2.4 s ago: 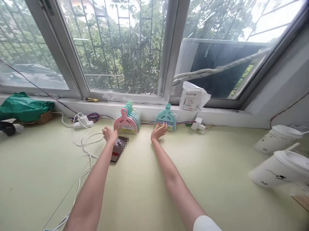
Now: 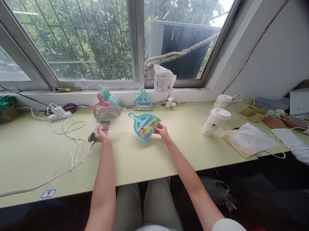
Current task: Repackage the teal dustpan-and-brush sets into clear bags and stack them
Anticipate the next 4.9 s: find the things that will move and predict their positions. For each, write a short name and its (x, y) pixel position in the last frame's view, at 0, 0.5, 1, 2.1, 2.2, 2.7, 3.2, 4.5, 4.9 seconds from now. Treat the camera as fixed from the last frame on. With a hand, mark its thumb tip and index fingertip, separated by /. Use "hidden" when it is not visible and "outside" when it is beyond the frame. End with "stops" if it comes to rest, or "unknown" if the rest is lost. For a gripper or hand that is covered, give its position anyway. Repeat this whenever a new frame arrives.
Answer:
teal dustpan: (145, 125) (144, 123) hidden (130, 127) (132, 128) (135, 130) (144, 135) (144, 129) (132, 120)
teal brush with blue bristles: (145, 124) (145, 123) hidden (147, 133) (155, 130) (160, 132) (146, 132) (141, 129) (134, 122)
colorful paper label: (149, 128) (148, 127) (164, 121) (167, 121) (167, 121) (167, 121) (167, 121) (167, 121) (163, 118)
clear plastic bag: (109, 131) (93, 130) stops
right hand: (153, 127)/(154, 126) (152, 127)/(152, 126) (165, 123)/(161, 127) (148, 118)/(150, 120) (153, 119)/(155, 121) (157, 128)/(161, 126) (146, 126)/(147, 124) (139, 123)/(140, 122) (160, 120)/(162, 117)

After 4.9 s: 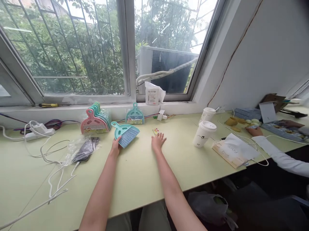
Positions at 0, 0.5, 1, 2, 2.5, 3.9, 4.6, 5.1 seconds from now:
teal dustpan: (125, 133) (127, 133) (128, 134) (130, 132) (132, 133) (140, 129) (134, 142) (138, 139)
teal brush with blue bristles: (127, 135) (128, 134) (129, 136) (130, 132) (132, 133) (140, 129) (135, 142) (139, 138)
colorful paper label: (156, 132) (145, 135) (146, 137) (132, 136) (134, 138) (141, 135) (134, 143) (137, 140)
clear plastic bag: (80, 150) (80, 150) (80, 150) (80, 150) (80, 150) (113, 143) (104, 142) (107, 144)
left hand: (124, 134)/(123, 132) (123, 133)/(122, 131) (124, 134)/(123, 133) (130, 138)/(127, 134) (131, 139)/(129, 135) (121, 143)/(120, 143) (115, 141)/(116, 139) (113, 142)/(114, 142)
right hand: (153, 132)/(155, 128) (146, 136)/(147, 133) (149, 135)/(150, 133) (133, 140)/(131, 134) (133, 139)/(134, 134) (144, 134)/(145, 132) (142, 142)/(140, 139) (144, 139)/(144, 137)

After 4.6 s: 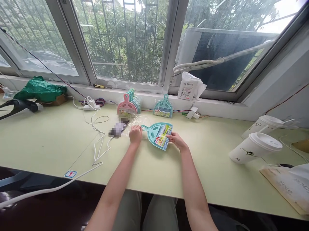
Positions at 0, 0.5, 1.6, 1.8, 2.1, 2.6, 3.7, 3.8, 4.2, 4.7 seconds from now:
teal dustpan: (158, 134) (162, 132) (151, 129) (150, 127) (154, 122) (158, 119) (148, 123) (150, 125) (153, 127) (154, 126)
teal brush with blue bristles: (159, 134) (163, 132) (151, 129) (150, 127) (155, 123) (159, 120) (148, 124) (151, 125) (154, 128) (155, 128)
colorful paper label: (164, 136) (167, 133) (153, 134) (152, 131) (157, 128) (160, 126) (150, 129) (152, 131) (154, 134) (155, 133)
clear plastic bag: (132, 126) (134, 129) (136, 121) (141, 120) (148, 118) (157, 120) (148, 125) (150, 127) (153, 129) (154, 129)
left hand: (141, 127)/(142, 126) (139, 128)/(140, 129) (141, 124)/(138, 119) (141, 122)/(144, 121) (149, 126)/(149, 123) (155, 131)/(156, 126) (145, 129)/(144, 125) (146, 130)/(147, 126) (149, 133)/(149, 129) (150, 135)/(150, 132)
right hand: (166, 136)/(164, 133) (169, 134)/(168, 132) (154, 133)/(156, 132) (154, 132)/(155, 131) (157, 129)/(159, 128) (161, 128)/(163, 126) (163, 133)/(167, 123) (162, 133)/(164, 127) (164, 131)/(163, 130) (166, 129)/(163, 129)

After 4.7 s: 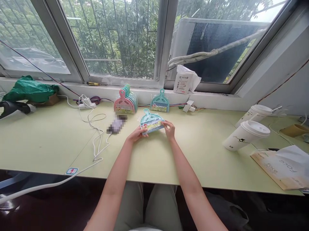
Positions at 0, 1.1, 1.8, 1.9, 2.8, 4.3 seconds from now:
teal dustpan: (152, 121) (157, 117) (120, 105) (118, 105) (121, 106) (121, 104)
teal brush with blue bristles: (152, 123) (157, 118) (120, 107) (118, 107) (121, 107) (121, 106)
colorful paper label: (153, 128) (156, 124) (120, 111) (118, 111) (121, 112) (121, 112)
clear plastic bag: (152, 123) (157, 119) (120, 107) (118, 107) (121, 108) (121, 107)
teal dustpan: (160, 101) (160, 101) (160, 101) (160, 101) (160, 101) (157, 121)
teal brush with blue bristles: (160, 103) (160, 103) (160, 103) (160, 103) (160, 103) (157, 123)
colorful paper label: (159, 108) (159, 108) (159, 108) (159, 108) (159, 108) (156, 129)
clear plastic bag: (160, 103) (160, 103) (160, 103) (160, 103) (160, 103) (156, 123)
left hand: (148, 130)/(148, 127) (148, 125)/(150, 124) (113, 112)/(112, 111) (111, 111)/(111, 110) (112, 108)/(111, 107) (151, 119)/(153, 120)
right hand: (163, 123)/(160, 123) (164, 126)/(167, 124) (131, 112)/(133, 110) (130, 111)/(131, 109) (131, 109)/(134, 108) unknown

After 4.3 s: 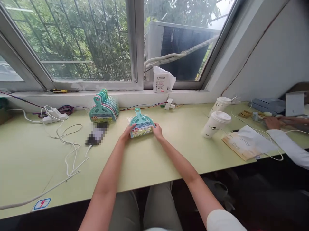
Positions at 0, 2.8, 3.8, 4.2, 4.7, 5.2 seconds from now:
teal dustpan: (141, 123) (134, 126) (137, 126) (138, 126) (131, 132) (133, 132)
teal brush with blue bristles: (142, 125) (136, 128) (149, 129) (155, 129) (163, 137) (165, 135)
colorful paper label: (142, 132) (172, 123) (178, 126) stops
clear plastic bag: (141, 126) (86, 140) stops
left hand: (135, 123)/(138, 123) (126, 127)/(126, 124) (144, 132)/(144, 123) (130, 126)/(132, 127) (120, 128)/(121, 130) (123, 132)/(122, 132)

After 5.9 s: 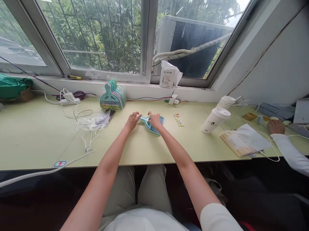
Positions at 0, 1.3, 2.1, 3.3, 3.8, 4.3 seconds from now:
teal dustpan: (153, 124) (141, 115) (135, 115) hidden (142, 112) (146, 112)
teal brush with blue bristles: (153, 124) (142, 117) (136, 116) hidden (143, 113) (147, 113)
colorful paper label: (179, 119) (179, 119) (153, 118) (140, 116) (146, 115) (149, 115)
left hand: (138, 120)/(142, 118) (138, 114)/(136, 112) (132, 115)/(132, 113) unknown
right hand: (149, 120)/(149, 115) (163, 119)/(159, 118) (156, 117)/(157, 114) (142, 119)/(143, 114) (145, 117)/(147, 116) (149, 117)/(152, 115)

